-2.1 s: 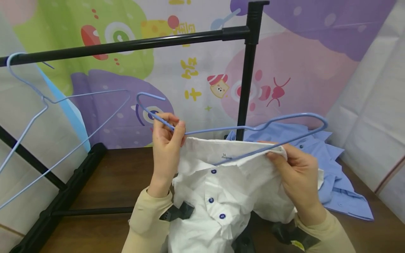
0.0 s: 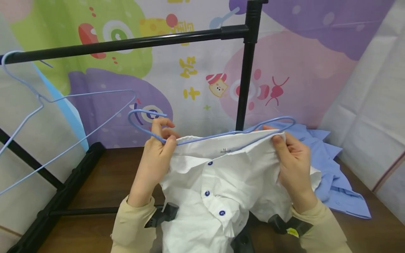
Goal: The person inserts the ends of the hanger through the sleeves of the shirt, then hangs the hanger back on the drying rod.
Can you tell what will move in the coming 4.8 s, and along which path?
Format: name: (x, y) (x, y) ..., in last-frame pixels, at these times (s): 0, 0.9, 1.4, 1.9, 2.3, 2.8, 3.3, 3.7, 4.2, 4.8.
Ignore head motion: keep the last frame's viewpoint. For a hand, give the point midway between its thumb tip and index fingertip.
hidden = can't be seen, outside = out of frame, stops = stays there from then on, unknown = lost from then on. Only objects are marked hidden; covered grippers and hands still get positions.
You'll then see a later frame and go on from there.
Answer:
white button-up shirt: (218, 191) (218, 193) (218, 193) (218, 195) (219, 197) (218, 201) (212, 203) stops
blue wire hanger: (193, 141) (199, 151) (198, 156) (199, 158) (200, 159) (205, 158) (202, 156) (203, 154) (212, 148) (219, 142)
left hand: (173, 131) (185, 155) (182, 160) (185, 163) (187, 162) (199, 157) (208, 155) (208, 149) (185, 146) (175, 159)
right hand: (264, 130) (266, 130) (276, 127) (278, 127) (275, 138) (258, 149) (234, 156) (232, 155) (240, 150) (247, 143)

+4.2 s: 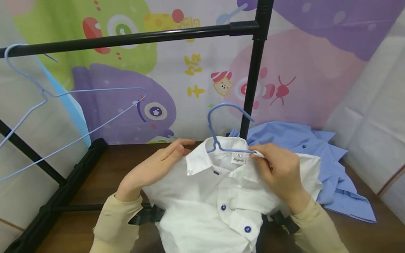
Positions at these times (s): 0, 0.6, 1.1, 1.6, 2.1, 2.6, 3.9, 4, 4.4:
white button-up shirt: (215, 202) (216, 202) (217, 201) (216, 202) (218, 202) (219, 202) (206, 200) (205, 200) (194, 197)
blue wire hanger: (217, 147) (225, 142) (232, 136) (238, 133) (245, 127) (246, 128) (207, 118) (205, 117) (188, 112)
left hand: (189, 145) (179, 158) (170, 152) (143, 138) (147, 143) (160, 156) (137, 152) (136, 152) (121, 152)
right hand: (246, 150) (253, 143) (257, 141) (260, 141) (266, 137) (268, 140) (275, 138) (276, 138) (277, 134)

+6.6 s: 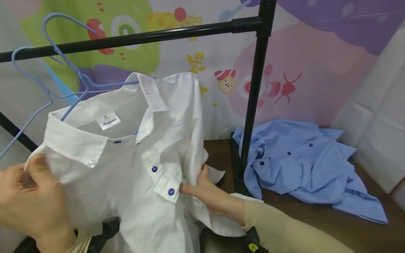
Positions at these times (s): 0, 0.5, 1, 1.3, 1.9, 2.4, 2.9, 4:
white button-up shirt: (136, 172) (127, 168) (119, 158) (120, 159) (117, 163) (116, 164) (116, 166) (112, 168)
blue wire hanger: (87, 87) (89, 86) (68, 79) (81, 83) (83, 89) (80, 93) (80, 94) (81, 96)
left hand: (43, 161) (42, 162) (40, 148) (47, 145) (48, 144) (42, 147) (42, 148) (18, 152)
right hand: (189, 170) (167, 159) (157, 147) (156, 148) (151, 138) (156, 138) (163, 160) (170, 152)

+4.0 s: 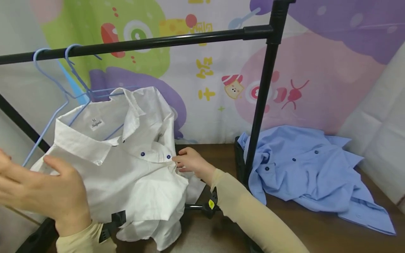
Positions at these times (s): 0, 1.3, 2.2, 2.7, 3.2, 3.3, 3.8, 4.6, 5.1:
light blue button-up shirt: (311, 171) (311, 171) (311, 171) (311, 171) (311, 171) (315, 171) (316, 175) (313, 189) (308, 201)
left hand: (31, 150) (114, 144) (195, 153) (231, 168) (244, 174) (245, 176) (250, 174) (261, 173) (257, 176)
right hand: (175, 154) (202, 160) (261, 139) (266, 145) (262, 156) (262, 158) (268, 160) (263, 180) (260, 184)

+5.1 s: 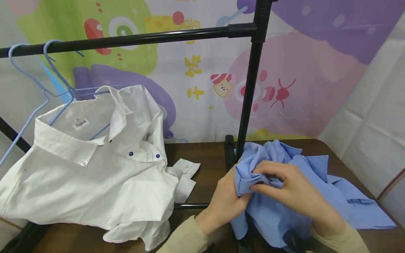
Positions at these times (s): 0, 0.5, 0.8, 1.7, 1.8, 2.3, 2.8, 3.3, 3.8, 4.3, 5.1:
light blue button-up shirt: (291, 197) (280, 198) (262, 199) (234, 194) (232, 194) (227, 196) (229, 198) (247, 206) (248, 215) (241, 220) (234, 224)
left hand: (245, 174) (228, 161) (211, 153) (178, 142) (176, 142) (177, 142) (182, 148) (201, 179) (214, 231) (213, 189) (220, 173)
right hand: (246, 181) (249, 166) (246, 170) (271, 170) (269, 174) (251, 173) (258, 167) (261, 151) (248, 151) (227, 158) (209, 179)

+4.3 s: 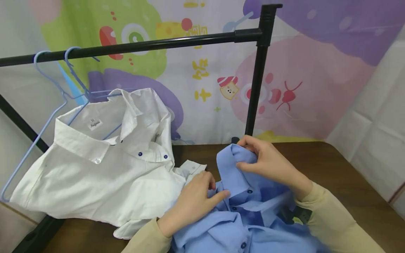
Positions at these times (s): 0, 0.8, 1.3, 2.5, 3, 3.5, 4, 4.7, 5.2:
light blue button-up shirt: (247, 216) (240, 220) (241, 220) (222, 210) (223, 209) (225, 210) (232, 216) (230, 210) (235, 207)
left hand: (219, 188) (226, 173) (221, 175) (196, 157) (199, 159) (195, 162) (193, 180) (184, 158) (182, 157)
right hand: (233, 158) (216, 178) (229, 173) (219, 201) (223, 189) (232, 187) (240, 193) (246, 176) (259, 162)

